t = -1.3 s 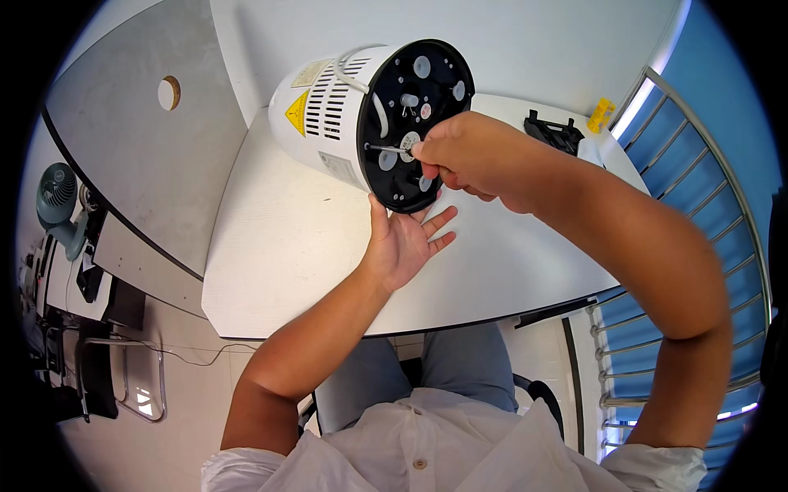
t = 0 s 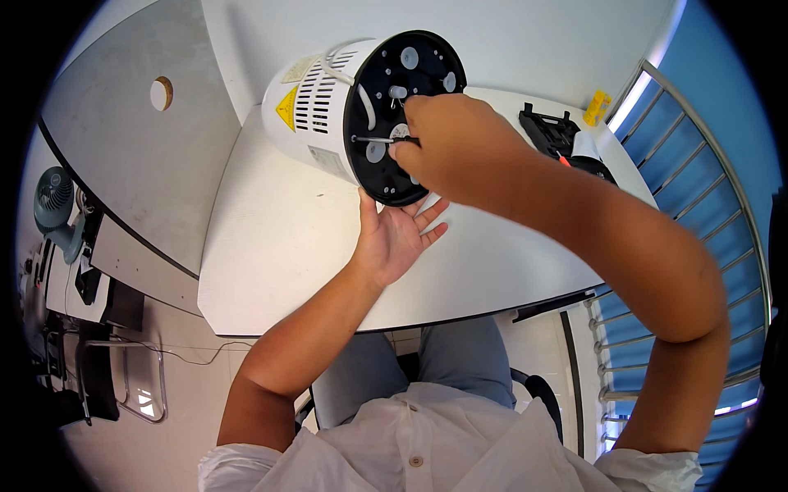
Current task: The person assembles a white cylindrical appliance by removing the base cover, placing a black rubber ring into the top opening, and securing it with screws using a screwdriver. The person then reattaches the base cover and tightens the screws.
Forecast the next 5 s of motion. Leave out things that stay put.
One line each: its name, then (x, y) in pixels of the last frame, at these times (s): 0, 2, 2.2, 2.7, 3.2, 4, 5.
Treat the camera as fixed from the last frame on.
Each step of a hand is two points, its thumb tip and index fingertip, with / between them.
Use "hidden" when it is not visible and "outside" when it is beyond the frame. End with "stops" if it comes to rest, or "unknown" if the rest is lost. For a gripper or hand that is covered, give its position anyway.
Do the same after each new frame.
white cylindrical appliance: (359, 113) (358, 118) (358, 114) (356, 114) (359, 120) (362, 122) (376, 124)
black-handled screwdriver: (394, 140) (373, 141) (380, 139) (382, 140) (376, 150) (402, 156) (459, 54)
left hand: (356, 180)/(425, 174) (355, 181)/(427, 173) (355, 180)/(426, 174) (344, 183)/(425, 169) (342, 185)/(421, 164) (354, 182)/(418, 175) (345, 195)/(425, 179)
right hand: (406, 158)/(429, 151) (417, 166)/(421, 152) (392, 153)/(415, 145) (416, 156)/(412, 139) (415, 174)/(418, 165) (417, 151)/(433, 170) (447, 61)/(451, 63)

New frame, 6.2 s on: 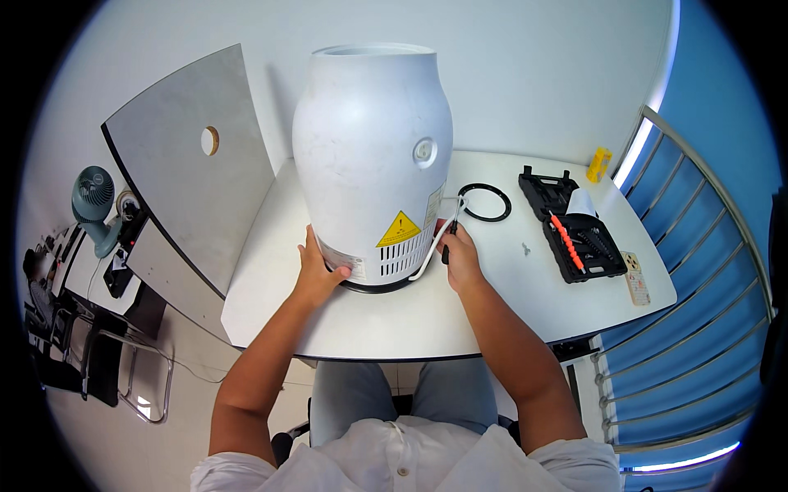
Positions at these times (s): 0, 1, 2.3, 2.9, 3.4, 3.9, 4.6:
white cylindrical appliance: (373, 166) (372, 174) (371, 174) (369, 173) (358, 172) stops
black-handled screwdriver: (453, 228) (456, 226) (442, 230) (434, 235) (455, 220) (446, 179) (462, 183)
left hand: (352, 271)/(317, 220) (383, 190)/(299, 108) (383, 175)/(328, 112) (375, 171)/(334, 118) (284, 152)/(259, 127) (276, 132)/(311, 135) (286, 207)/(287, 146)
right hand: (442, 235)/(435, 223) (452, 232)/(453, 235) (431, 237)/(428, 222) (426, 242)/(423, 226) (449, 230)/(445, 219) (433, 181)/(430, 164) (445, 188)/(437, 182)

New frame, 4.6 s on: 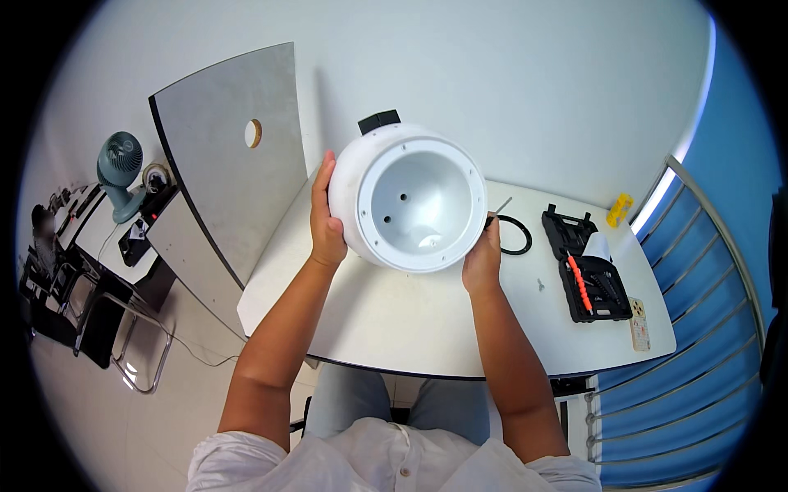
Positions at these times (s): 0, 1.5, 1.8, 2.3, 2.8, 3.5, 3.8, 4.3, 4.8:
white cylindrical appliance: (404, 197) (416, 225) (415, 222) (394, 217) (388, 214) (384, 214) (383, 212) (384, 214) (375, 216)
black-handled screwdriver: (492, 216) (503, 234) (505, 247) (506, 241) (540, 226) (457, 262) (463, 255) stops
black ring: (508, 235) (508, 235) (509, 234) (512, 234) (491, 232) (403, 274) (405, 267) stops
left hand: (331, 217)/(335, 156) (378, 206)/(382, 180) (372, 215)/(378, 190) (335, 217)/(340, 191) (331, 214)/(334, 189) (335, 215)/(339, 189) (340, 217)/(340, 188) (400, 269)/(387, 219) (392, 262)/(390, 219)
right hand: (475, 219)/(469, 212) (495, 242)/(492, 241) (507, 253)/(507, 248) (511, 244)/(513, 246) (531, 229)/(522, 226) (441, 269)/(443, 268) (445, 260)/(449, 262) (443, 261)/(451, 261) (448, 260)/(454, 255)

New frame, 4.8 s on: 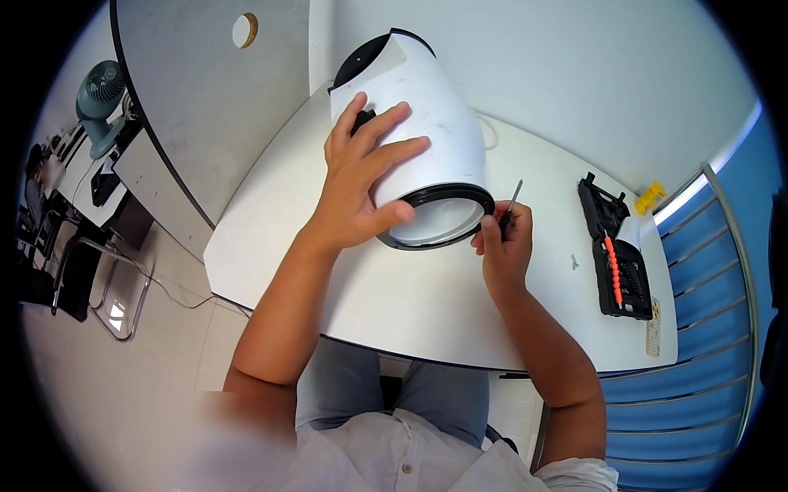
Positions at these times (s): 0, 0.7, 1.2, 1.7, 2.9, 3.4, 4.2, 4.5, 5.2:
white cylindrical appliance: (412, 133) (414, 134) (414, 130) (417, 131) (420, 136) (422, 137) (422, 139) stops
black-handled screwdriver: (508, 212) (515, 286) (510, 296) (486, 292) (511, 224) (505, 227) (510, 224) (507, 216) (499, 214)
black ring: (435, 216) (440, 255) (426, 297) (423, 263) (435, 216) stops
left hand: (422, 209)/(423, 147) (370, 166)/(396, 126) (378, 173)/(394, 136) (383, 181)/(391, 172) (379, 180)/(391, 168) (401, 187)/(408, 161) (424, 223)/(416, 153) (434, 226)/(422, 150) (429, 216)/(423, 152)
right hand: (486, 216)/(493, 211) (494, 283)/(505, 274) (483, 301)/(493, 301) (483, 270)/(495, 277) (486, 225)/(493, 212) (479, 223)/(490, 211) (487, 222)/(496, 215) (484, 217)/(494, 216) (482, 213)/(490, 207)

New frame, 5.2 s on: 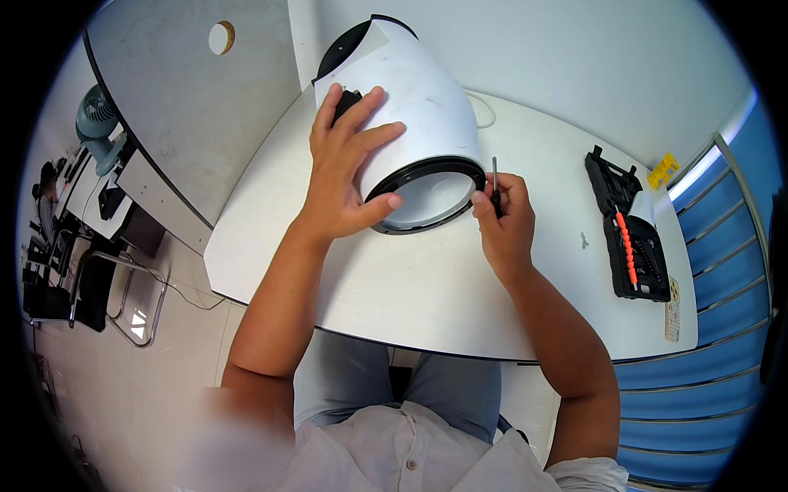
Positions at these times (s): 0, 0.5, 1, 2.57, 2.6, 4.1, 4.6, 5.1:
black-handled screwdriver: (495, 192) (496, 187) (485, 176) (518, 194) (517, 194) (491, 176) stops
black ring: (425, 194) (427, 192) (426, 190) (441, 208) (439, 204) (425, 185) stops
left hand: (410, 198)/(399, 132) (411, 193)/(402, 131) (407, 187)/(405, 132) (362, 198)/(405, 141) (360, 197)/(404, 141) (399, 176)/(403, 135) stops
right hand: (475, 192)/(484, 185) (479, 189)/(487, 183) (474, 186)/(479, 182) (490, 196)/(497, 190) (489, 195)/(496, 189) (464, 178)/(480, 186) (465, 180)/(479, 188) (461, 186)/(474, 186)

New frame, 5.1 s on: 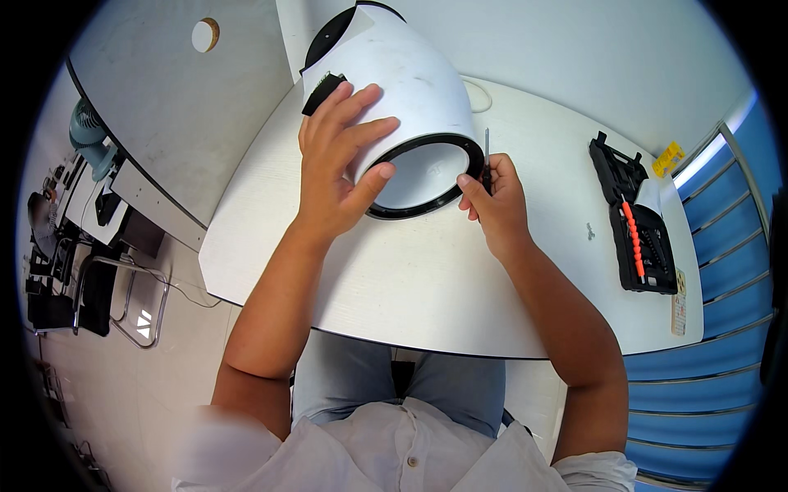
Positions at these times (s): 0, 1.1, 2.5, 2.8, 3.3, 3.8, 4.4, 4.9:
white cylindrical appliance: (394, 105) (370, 105) (384, 126) stops
black-handled screwdriver: (486, 167) (454, 194) (472, 159) (474, 159) (473, 157) (465, 165) stops
black ring: (421, 176) (389, 195) (395, 174) stops
left hand: (395, 166)/(393, 125) (344, 194)/(322, 134) (342, 186)/(332, 120) (342, 189)/(332, 123) stops
right hand: (460, 176)/(474, 176) (428, 198)/(446, 187) (443, 164)/(457, 166) (447, 166)/(456, 162) (446, 164)/(455, 161) (437, 171)/(445, 158) (437, 170)/(443, 156) (439, 168)/(449, 172)

